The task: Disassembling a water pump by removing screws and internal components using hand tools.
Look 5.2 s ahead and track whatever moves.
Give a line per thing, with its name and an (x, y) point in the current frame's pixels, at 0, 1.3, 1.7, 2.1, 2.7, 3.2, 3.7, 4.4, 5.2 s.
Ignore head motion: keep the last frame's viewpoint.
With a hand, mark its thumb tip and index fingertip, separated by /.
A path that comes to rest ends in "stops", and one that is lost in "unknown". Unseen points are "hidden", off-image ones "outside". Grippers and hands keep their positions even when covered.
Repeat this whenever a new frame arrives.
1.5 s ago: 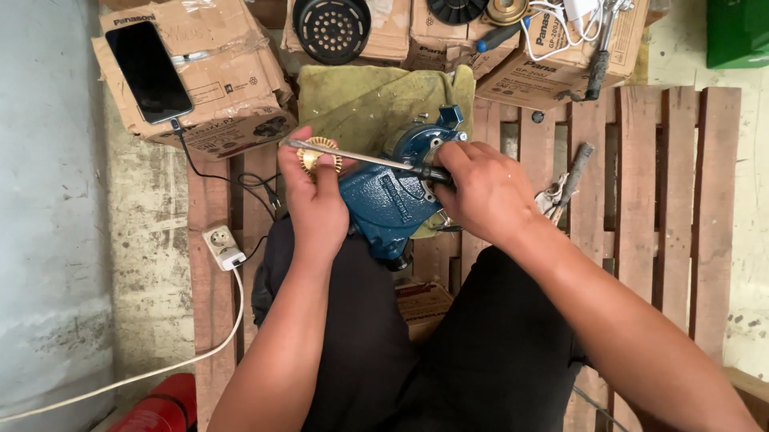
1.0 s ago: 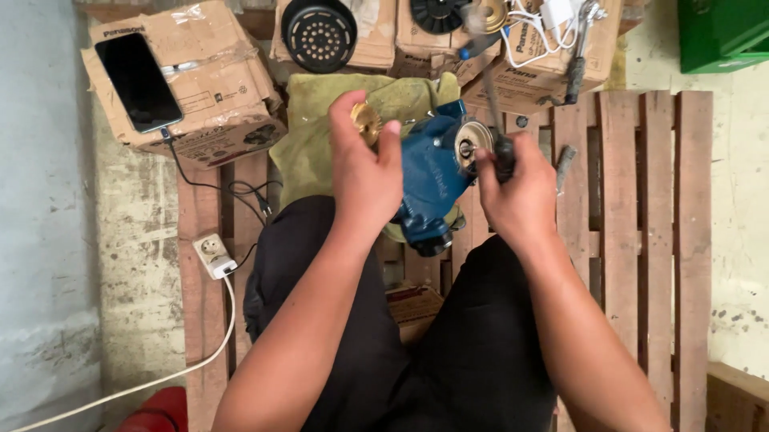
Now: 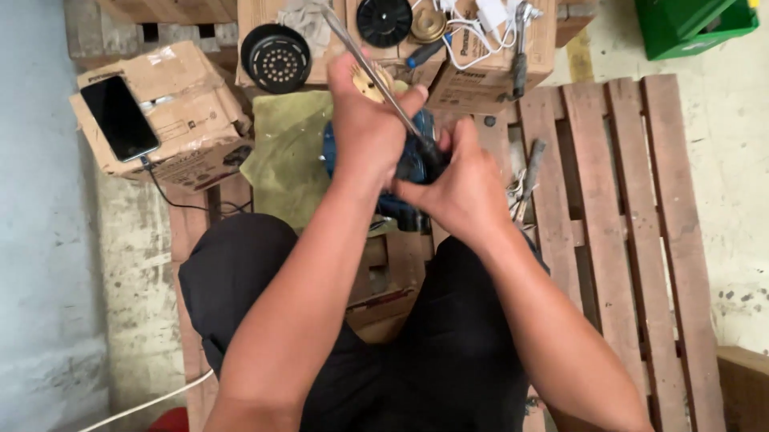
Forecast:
blue water pump: (390, 168) (358, 140) stops
brass impeller: (371, 83) (263, 160) stops
long black-handled screwdriver: (394, 106) (488, 164) (476, 162) (483, 167) (461, 137) (453, 168) stops
black power cord with plug: (231, 209) (231, 209) (231, 209) (231, 209) (226, 212) (166, 253) (191, 253) (205, 257) (197, 255)
left hand: (419, 87)/(371, 54) (237, 146)/(248, 132) (165, 310)/(166, 305) (213, 236)/(216, 233) (255, 224)/(245, 209) (168, 266)/(178, 257) (184, 267)/(199, 264) (185, 278)/(204, 260) (188, 268)/(205, 265)
right hand: (393, 186)/(449, 154) (482, 179)/(474, 197) (467, 167)/(459, 187) (473, 167)/(464, 186) (450, 172)/(443, 178) (440, 167)/(435, 174) (455, 164)/(444, 187) stops

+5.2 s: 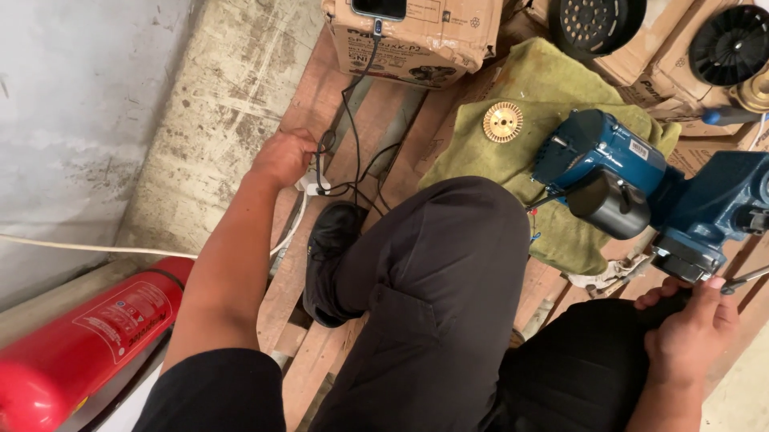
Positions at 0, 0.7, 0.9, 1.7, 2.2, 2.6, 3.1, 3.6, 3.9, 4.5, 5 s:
long black-handled screwdriver: (727, 287) (729, 286) (727, 286) (740, 277) (750, 275) outside outside outside outside outside (630, 359)
left hand: (304, 154)/(320, 160) (305, 149)/(309, 158) (299, 154)/(314, 161) (306, 164)/(304, 167) (298, 159)/(309, 157) (300, 159)/(310, 160) (305, 155)/(310, 159) (303, 157)/(312, 158) (306, 156)/(311, 158) (306, 158)/(306, 147) unknown
right hand: (715, 277)/(688, 284) (718, 278)/(682, 287) (717, 277)/(686, 286) (716, 274)/(682, 286) (720, 276)/(683, 285) (731, 282)/(690, 290) (759, 290)/(712, 295) outside/(728, 284) outside/(732, 283) outside/(758, 288) (621, 359)/(618, 359)

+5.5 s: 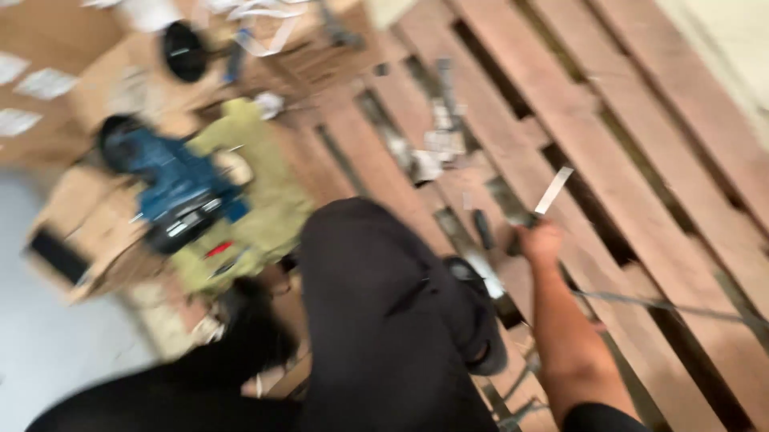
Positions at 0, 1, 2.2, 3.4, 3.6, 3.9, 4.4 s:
blue water pump: (174, 186) (152, 194) (169, 210) (174, 223) (177, 215) (181, 204) (177, 193)
long black-handled screwdriver: (540, 211) (499, 213) stops
left hand: (67, 345)/(35, 301) (182, 247)/(136, 186) (96, 239)/(83, 189) (124, 238)/(82, 176) (117, 233)/(82, 177) (116, 229)/(87, 177) (117, 220)/(79, 177)
right hand: (517, 224)/(535, 224) (65, 137)/(94, 163) (64, 171)/(121, 170) (250, 144)/(270, 157) (257, 141)/(275, 153) (271, 141)/(282, 145) (263, 140)/(273, 146)

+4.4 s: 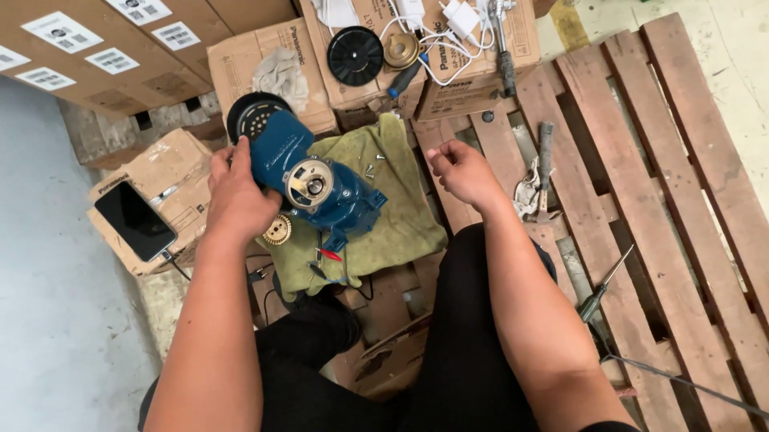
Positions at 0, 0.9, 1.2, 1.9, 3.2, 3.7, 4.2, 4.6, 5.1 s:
blue water pump: (312, 180) (321, 172) (320, 176) (335, 182) (342, 192) (340, 191) (314, 178) (305, 172) (314, 172)
left hand: (274, 196)/(244, 142) (280, 191)/(267, 149) (291, 196)/(278, 162) (318, 201)/(302, 139) (353, 226)/(315, 142) (343, 221)/(311, 136) (303, 181)/(277, 121) (294, 170)/(271, 119) (298, 166)/(271, 146)
right hand: (434, 156)/(433, 163) (362, 132)/(359, 128) (341, 140)/(359, 151) (330, 228)/(358, 166) (355, 214)/(357, 179) (354, 212)/(359, 179) (358, 196)/(374, 207) (349, 203)/(366, 208) (356, 206)/(367, 208)

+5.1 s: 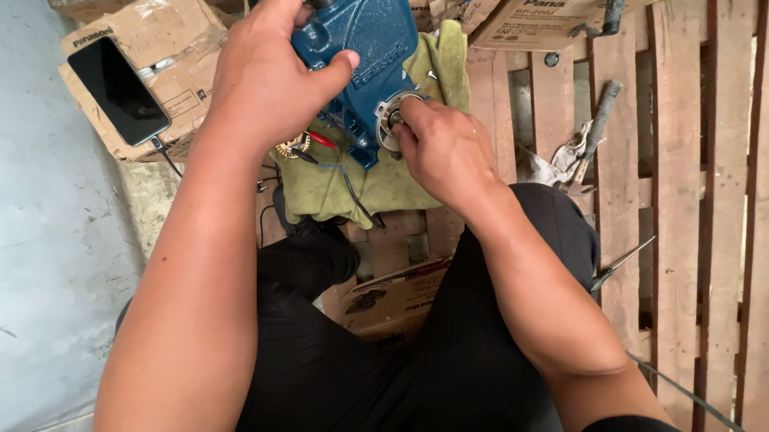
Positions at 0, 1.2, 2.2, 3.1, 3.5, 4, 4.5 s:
left hand: (349, 56)/(317, 18) (357, 57)/(325, 27) (360, 55)/(326, 12) (361, 56)/(328, 8) (362, 55)/(325, 10) (362, 55)/(330, 6) (362, 53)/outside

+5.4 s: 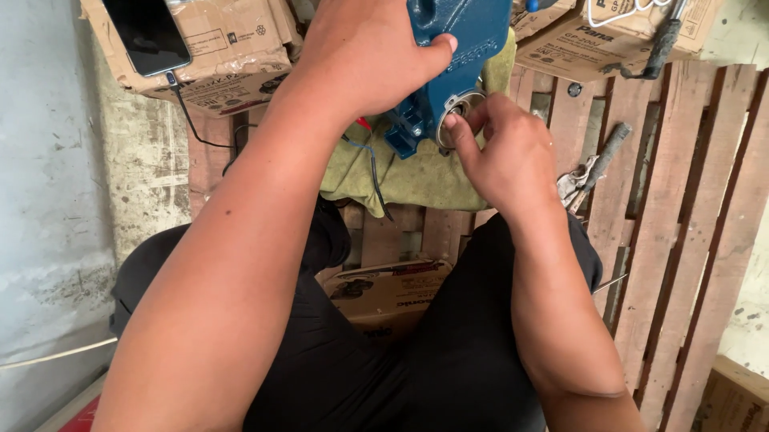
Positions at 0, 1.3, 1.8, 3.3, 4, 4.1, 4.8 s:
blue water pump: (447, 70) (440, 74) (439, 67) (445, 69) (444, 65) (444, 61) (448, 51)
left hand: (449, 41)/outside (439, 39)/(397, 15) (439, 37)/(396, 4) (445, 40)/outside (443, 41)/outside (443, 38)/outside (443, 52)/outside

